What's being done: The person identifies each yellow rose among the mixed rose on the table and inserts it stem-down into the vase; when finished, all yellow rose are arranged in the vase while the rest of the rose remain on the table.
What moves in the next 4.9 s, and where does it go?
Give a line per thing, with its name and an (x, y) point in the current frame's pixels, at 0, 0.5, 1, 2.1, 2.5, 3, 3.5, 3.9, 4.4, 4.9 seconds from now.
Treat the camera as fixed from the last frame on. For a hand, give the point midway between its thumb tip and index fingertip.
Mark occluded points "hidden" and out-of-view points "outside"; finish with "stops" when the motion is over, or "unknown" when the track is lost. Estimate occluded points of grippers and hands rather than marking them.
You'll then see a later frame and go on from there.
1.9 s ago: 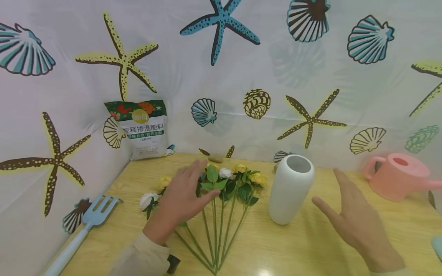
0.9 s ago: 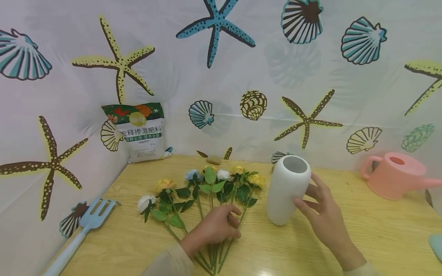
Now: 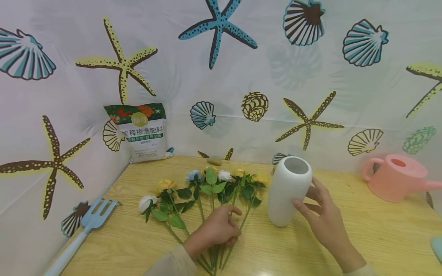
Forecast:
yellow rose: (251, 204) (253, 179) (277, 120) (289, 95) (295, 108) (301, 109) (297, 116) (299, 127) (313, 139) (309, 147)
left hand: (236, 218) (241, 198) (264, 150) (279, 131) (280, 141) (285, 141) (288, 141) (287, 145) (290, 153) (288, 157)

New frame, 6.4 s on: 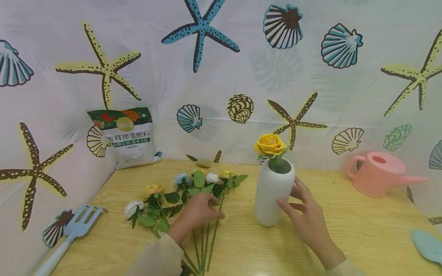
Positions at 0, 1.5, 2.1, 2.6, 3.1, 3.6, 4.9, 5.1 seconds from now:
yellow rose: (224, 195) (267, 91) (257, 77) (246, 86) (252, 112) (255, 128) (265, 134) (265, 134)
left hand: (218, 206) (261, 136) (258, 116) (251, 121) (252, 132) (254, 140) (250, 157) (232, 160)

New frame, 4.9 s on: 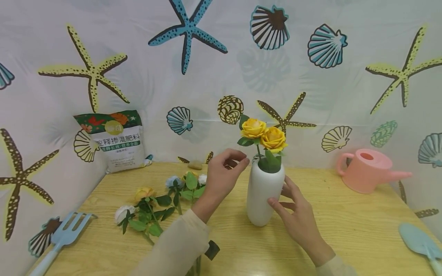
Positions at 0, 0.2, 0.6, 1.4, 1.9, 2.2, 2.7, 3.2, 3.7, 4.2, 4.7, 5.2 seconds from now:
yellow rose: (193, 190) (193, 190) (193, 190) (192, 196) (192, 194) (189, 182) (201, 142) (222, 106) (209, 94) (224, 113) (230, 125) (239, 129)
left hand: (240, 158) (222, 161) (192, 185) (193, 203) (191, 196) (189, 184) (202, 157) (224, 132) (222, 117) (234, 135) (239, 146) (246, 150)

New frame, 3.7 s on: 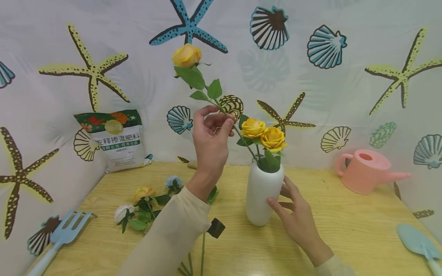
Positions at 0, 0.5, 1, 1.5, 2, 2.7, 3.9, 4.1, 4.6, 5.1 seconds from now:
yellow rose: (209, 94) (224, 112) (230, 124) (239, 129) (241, 128) (246, 136) (247, 140) stops
left hand: (222, 116) (233, 135) (238, 146) (245, 150) (248, 153) (247, 161) (165, 198) (162, 206) (162, 215) (160, 212)

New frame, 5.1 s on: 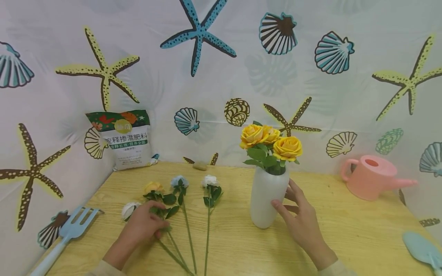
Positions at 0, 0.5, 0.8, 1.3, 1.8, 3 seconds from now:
yellow rose: (160, 210) (168, 180) (193, 145) (226, 106) (247, 112) (268, 156)
left hand: (166, 210) (168, 183) (195, 164) (229, 131) (246, 134) (261, 167)

